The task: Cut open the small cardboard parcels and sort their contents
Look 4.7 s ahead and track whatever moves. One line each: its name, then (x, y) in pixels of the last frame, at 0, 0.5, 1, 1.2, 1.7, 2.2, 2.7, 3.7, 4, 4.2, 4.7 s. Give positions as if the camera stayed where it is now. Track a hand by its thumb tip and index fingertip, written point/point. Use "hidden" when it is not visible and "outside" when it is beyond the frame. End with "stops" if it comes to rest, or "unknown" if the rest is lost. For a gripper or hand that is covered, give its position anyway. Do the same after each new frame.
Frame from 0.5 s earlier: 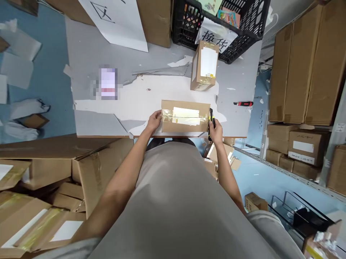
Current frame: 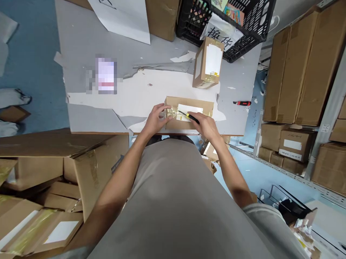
taped cardboard parcel with white labels: (188, 114) (188, 114) (188, 114) (189, 114) (188, 114) (188, 114) (185, 114) (207, 109) (210, 110) stops
black and yellow utility knife: (191, 117) (181, 115) (197, 114) (211, 116) (226, 117) (219, 116) (223, 118) (231, 109) (228, 108) (229, 108) (205, 122)
left hand: (174, 118)/(171, 108) (171, 119)/(171, 108) (171, 117)/(170, 108) (171, 117)/(170, 108) (176, 113)/(168, 108) (178, 112)/(167, 107) (175, 113)/(163, 107) (188, 113)/(185, 107) (199, 105)/(194, 94) (202, 105)/(197, 94) (199, 103)/(196, 96)
right hand: (192, 119)/(188, 112) (185, 117)/(177, 112) (192, 114)/(186, 116) (207, 116)/(201, 116) (223, 118)/(215, 117) (221, 117)/(213, 116) (222, 117)/(216, 115) (226, 113)/(227, 111) (224, 112)/(225, 110) (226, 110)/(225, 108) (206, 127)/(205, 117)

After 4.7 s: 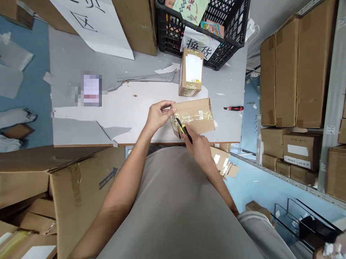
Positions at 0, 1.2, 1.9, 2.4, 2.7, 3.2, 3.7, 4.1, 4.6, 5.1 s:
taped cardboard parcel with white labels: (193, 117) (195, 124) (193, 120) (193, 118) (193, 119) (194, 120) (196, 120) (195, 122) (195, 121) (174, 127)
black and yellow utility knife: (184, 129) hidden (215, 127) (214, 126) (214, 125) (213, 123) (216, 126) (215, 128) (224, 125) (212, 129)
left hand: (177, 110)/(175, 103) (180, 115)/(176, 109) (191, 114)/(180, 99) (192, 112)/(182, 101) (192, 112)/(183, 101) (191, 113)/(184, 104) (191, 113)/(186, 105) (189, 115)/(186, 106) (191, 114)/(182, 103) (161, 119)/(146, 117)
right hand: (185, 135)/(185, 124) (184, 152)/(178, 141) (215, 130)/(213, 126) (216, 130)/(215, 121) (216, 129)/(215, 119) (216, 131)/(216, 123) (218, 133)/(217, 128) (218, 136)/(216, 132) (224, 126)/(227, 121) (203, 122)/(201, 122)

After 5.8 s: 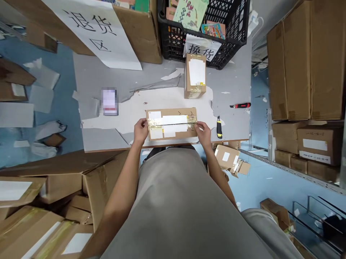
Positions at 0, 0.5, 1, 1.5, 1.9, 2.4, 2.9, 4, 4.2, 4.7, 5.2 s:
left hand: (151, 120)/(149, 121) (153, 126)/(151, 126) (155, 134)/(153, 120) (163, 141)/(168, 127) (164, 136)/(167, 128) (169, 136)/(173, 131) (178, 139)/(183, 130) (176, 131)/(177, 121) (175, 129)/(176, 119) (172, 128)/(173, 119) (172, 129)/(173, 129)
right hand: (195, 124)/(196, 123) (192, 123)/(195, 123) (189, 121)/(194, 117) (181, 114)/(191, 99) (200, 117)/(201, 110) (189, 131)/(182, 126) (192, 121)/(188, 106) (185, 116)/(189, 104) (185, 116)/(188, 103) (185, 119)/(187, 104) (191, 117)/(184, 109)

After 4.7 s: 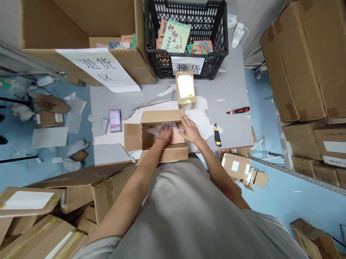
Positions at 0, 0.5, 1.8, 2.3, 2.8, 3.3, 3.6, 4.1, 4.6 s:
taped cardboard parcel with white labels: (163, 136) (164, 140) (154, 140) stops
pink picture booklet: (176, 135) (174, 141) (150, 144) (145, 149) (149, 142) (157, 140) (167, 138) (136, 137) (129, 147)
left hand: (169, 139)/(171, 131) (167, 140)/(170, 140) (137, 157)/(141, 142) (129, 158)/(137, 152) (133, 152)/(138, 138) (150, 156)/(151, 150) (162, 158)/(166, 154) (140, 138)/(141, 132) (136, 142)/(140, 134)
right hand: (178, 130)/(179, 116) (183, 128)/(177, 120) (148, 158)/(153, 149) (152, 151)/(159, 129) (158, 148)/(163, 141) (157, 141)/(160, 136) (158, 139)/(159, 134) (146, 148)/(147, 145) (141, 161)/(140, 159)

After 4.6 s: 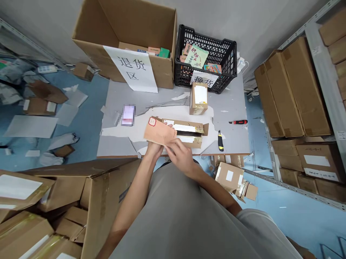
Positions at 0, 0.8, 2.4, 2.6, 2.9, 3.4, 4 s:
pink picture booklet: (160, 132) (187, 134) (184, 125) (190, 121) (190, 121) (214, 26) (214, 26)
left hand: (167, 128)/(166, 125) (177, 143)/(182, 142) (189, 141)/(193, 133) (191, 139)/(192, 128) (182, 123)/(179, 122) (175, 65)/(168, 57) (170, 145)/(165, 140)
right hand: (166, 147)/(163, 146) (187, 126)/(184, 123) (183, 126)/(178, 129) (189, 125)/(183, 125) (196, 130)/(192, 122) (216, 86)/(214, 81) (191, 146)/(194, 135)

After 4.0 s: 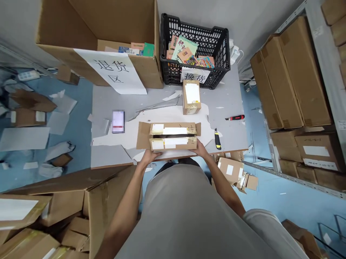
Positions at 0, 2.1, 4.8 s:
taped cardboard parcel with white labels: (172, 137) (266, 220) hidden
small cardboard parcel with yellow sticker: (191, 96) (191, 96) (187, 133)
left hand: (165, 151)/(160, 145) (251, 216)/(249, 208) (177, 143)/(173, 133)
right hand: (187, 149)/(190, 136) (275, 232)/(272, 227) (194, 142)/(197, 137)

